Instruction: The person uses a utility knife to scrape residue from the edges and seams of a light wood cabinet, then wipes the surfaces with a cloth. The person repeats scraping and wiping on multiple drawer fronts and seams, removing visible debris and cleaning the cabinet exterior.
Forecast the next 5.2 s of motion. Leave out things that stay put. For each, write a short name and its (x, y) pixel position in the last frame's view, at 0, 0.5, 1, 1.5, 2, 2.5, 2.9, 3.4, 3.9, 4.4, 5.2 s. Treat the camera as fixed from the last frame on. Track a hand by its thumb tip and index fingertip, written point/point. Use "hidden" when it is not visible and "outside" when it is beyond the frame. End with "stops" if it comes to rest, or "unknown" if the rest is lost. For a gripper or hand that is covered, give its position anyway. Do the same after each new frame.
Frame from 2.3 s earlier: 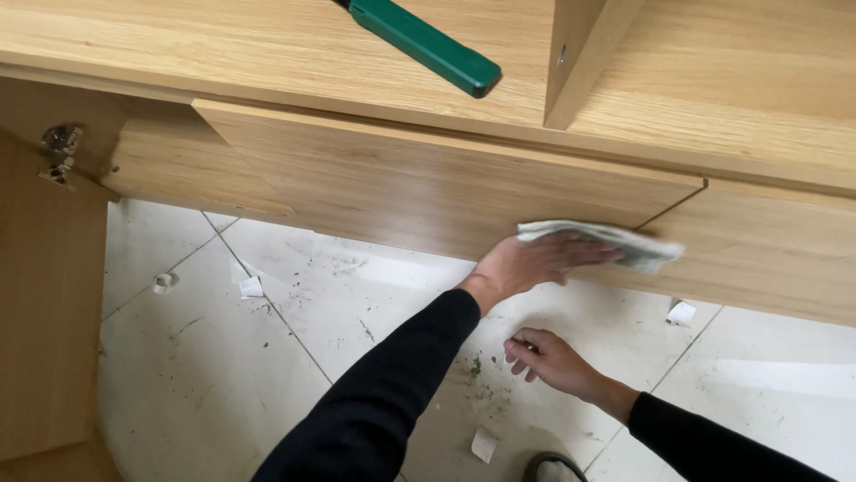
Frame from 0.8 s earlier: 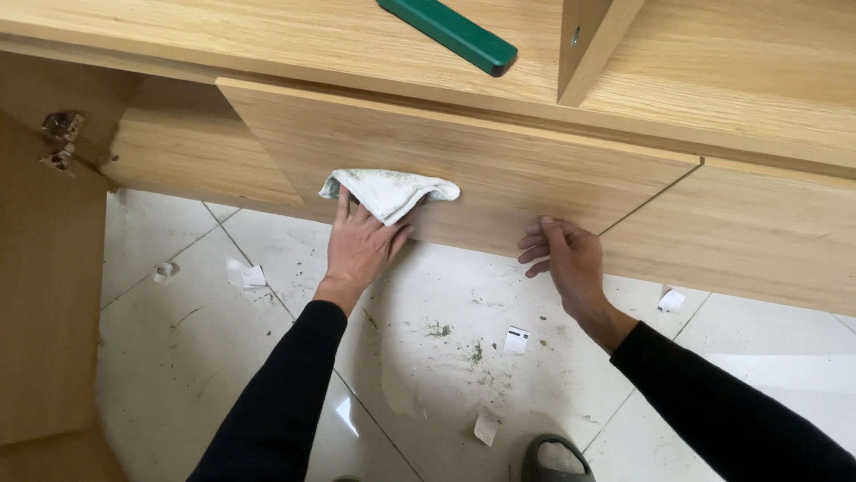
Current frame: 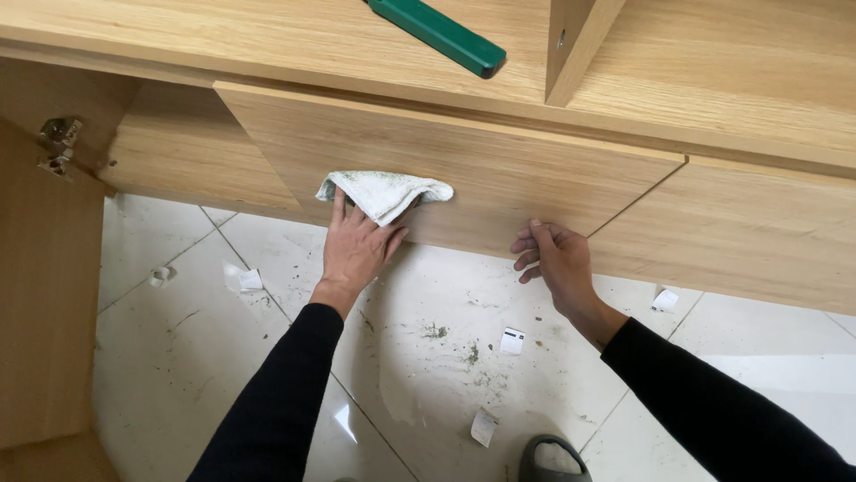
left hand: (406, 229)/(414, 198) (405, 229)/(413, 199) (406, 231)/(413, 200) (405, 230)/(413, 201) (405, 231)/(415, 201) (404, 229)/(415, 201) (406, 230)/(417, 201) (406, 229)/(418, 199) (407, 229)/(420, 198) (408, 229)/(416, 201) (418, 209)/(426, 183)
right hand: (534, 222)/(519, 238) (536, 222)/(520, 238) (534, 217)/(516, 234) (535, 234)/(518, 249) (536, 219)/(520, 236) (532, 220)/(514, 235) (534, 219)/(516, 233) (532, 217)/(512, 231) (532, 220)/(512, 231) (533, 220)/(514, 231) (505, 262)/(496, 268)

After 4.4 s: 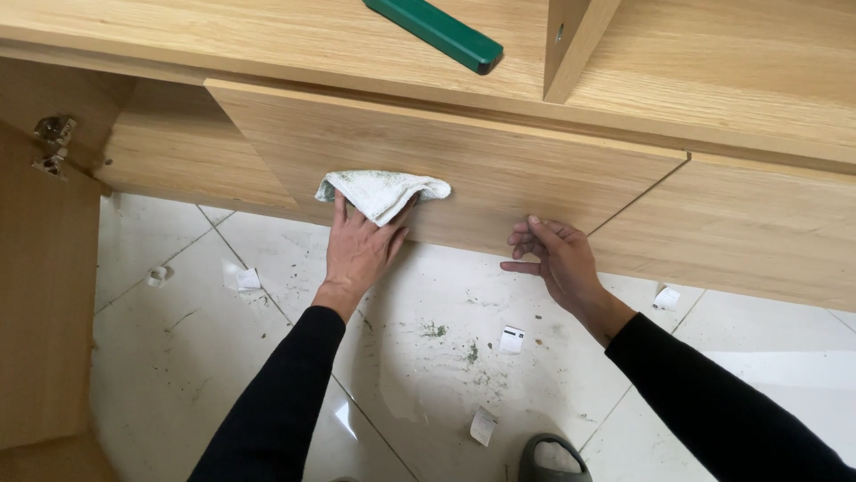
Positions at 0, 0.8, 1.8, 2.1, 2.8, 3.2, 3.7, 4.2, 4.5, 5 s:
dirty white cloth: (381, 193) (385, 178) (415, 367) (419, 354) (455, 331) (427, 334) (245, 275) (312, 314) (325, 316) (252, 299)
green utility knife: (415, 17) (415, 17) (415, 17) (415, 17) (415, 17) (415, 17) (415, 17) (421, 4) (42, 119) (156, 149)
light wood cabinet door: (43, 284) (43, 284) outside outside (131, 150) (115, 135) stops
left hand: (406, 228)/(413, 199) (415, 208)/(423, 181) outside outside (186, 140)/(116, 102) (405, 351)/(410, 308) (216, 262)/(224, 260) (313, 296)/(299, 317) (326, 309)/(330, 300) (240, 309)/(240, 307)
right hand: (532, 217)/(512, 228) (504, 260)/(495, 266) (419, 327)/(394, 347) (429, 306)/(413, 340) (475, 291)/(446, 307) (431, 313)/(415, 308) (341, 186)/(327, 155) (427, 22)/(461, 25) (82, 167)/(114, 146) (171, 168)/(211, 173)

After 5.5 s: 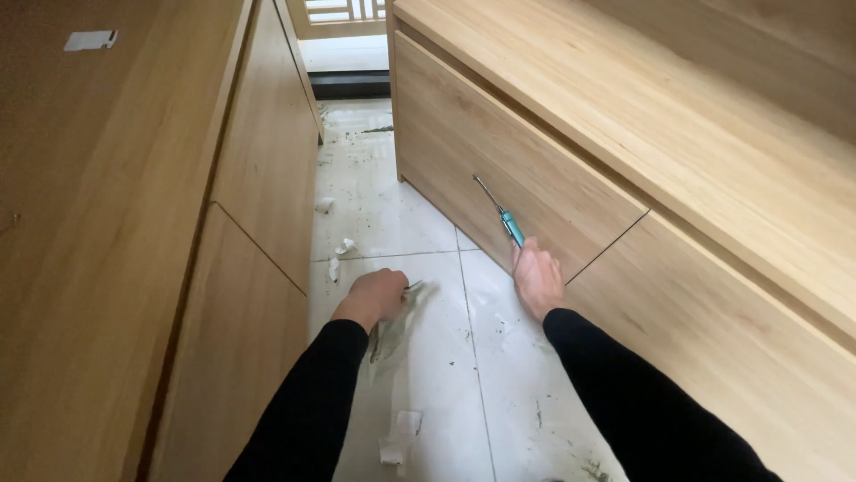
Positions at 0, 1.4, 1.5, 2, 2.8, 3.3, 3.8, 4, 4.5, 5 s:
dirty white cloth: (399, 308) (408, 294) stops
green utility knife: (510, 224) (619, 274) (615, 274) (616, 279) (620, 278) (618, 278) (595, 297) (621, 292) (620, 278) (582, 300)
left hand: (402, 302)/(396, 302) (416, 273)/(411, 267) (417, 273)/(413, 268) (416, 274)/(411, 269) (409, 276)/(404, 279) (406, 275)/(402, 282) (405, 278)/(402, 271) (408, 276)/(403, 283) (405, 278)/(398, 285) (407, 281)/(404, 274)
right hand: (516, 241)/(521, 258) (620, 304)/(637, 326) (616, 305)/(632, 325) (622, 310)/(638, 333) (625, 307)/(640, 327) (623, 311)/(644, 332) (605, 325)/(620, 342) (626, 324)/(642, 336) (625, 311)/(643, 331) (590, 331)/(604, 344)

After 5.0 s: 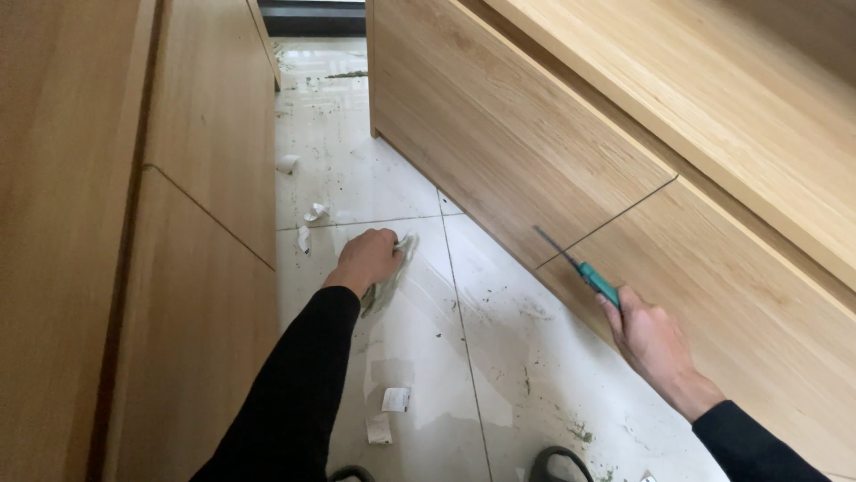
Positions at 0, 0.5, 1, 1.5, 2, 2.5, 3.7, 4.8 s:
dirty white cloth: (393, 268) (385, 265) (419, 206) (560, 161) (482, 85) (433, 17) (368, 115) (499, 197)
green utility knife: (588, 273) (465, 199) (708, 76) (834, 125) stops
left hand: (398, 255)/(392, 247) (394, 244)/(389, 240) (408, 184)/(404, 188) (624, 189)/(578, 164) (524, 103)/(475, 87) (479, 43)/(432, 12) (388, 128)/(367, 124) (540, 214)/(508, 200)
right hand: (598, 306)/(610, 318) (467, 225)/(481, 239) (726, 138)/(738, 67) (776, 118)/(841, 66) (748, 143)/(796, 83) (736, 165)/(767, 107) (610, 120)/(617, 47) (621, 97)/(654, 26)

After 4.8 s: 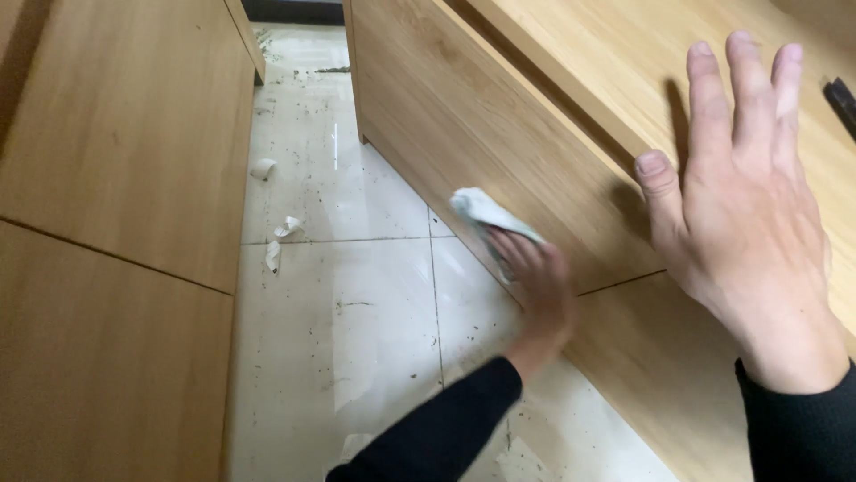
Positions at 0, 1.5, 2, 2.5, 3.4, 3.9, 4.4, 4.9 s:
dirty white cloth: (495, 228) (645, 214) (437, 147) (399, 296) (385, 318) (535, 373) (555, 360) (567, 356)
green utility knife: (844, 110) (844, 110) outside (561, 294) (565, 326) (549, 320) (546, 291) (552, 293)
left hand: (540, 252)/(505, 231) (713, 303)/(667, 211) (434, 171)/(427, 146) (463, 242)/(465, 193) (418, 277)/(430, 241) (542, 318)/(520, 280) (570, 307)/(527, 262) (574, 311)/(527, 266)

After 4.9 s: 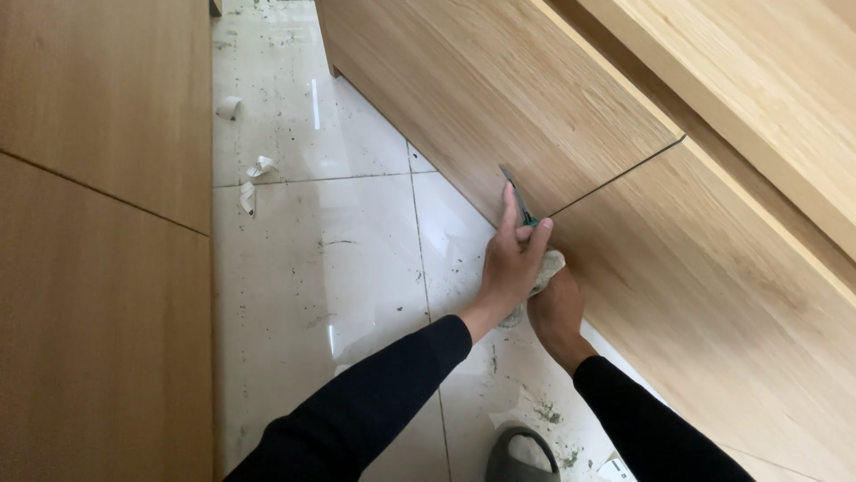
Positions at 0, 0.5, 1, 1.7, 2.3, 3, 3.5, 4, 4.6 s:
dirty white cloth: (542, 274) (551, 275) (550, 277) (522, 286) (411, 252) (452, 185) (443, 101) (605, 203) (622, 162)
green utility knife: (531, 221) (533, 226) (532, 228) (534, 243) (632, 186) (785, 141) outside outside outside
left hand: (548, 228)/(502, 190) (556, 229)/(507, 191) (562, 229)/(510, 193) (507, 219)/(491, 205) (378, 160)/(393, 188) (476, 185)/(483, 187) (486, 115)/(453, 96) (659, 258)/(659, 228) (715, 262)/(621, 186)
right hand: (534, 280)/(534, 278) (554, 288)/(549, 303) (552, 282)/(548, 302) (542, 279)/(536, 300) (641, 241)/(657, 212) unknown

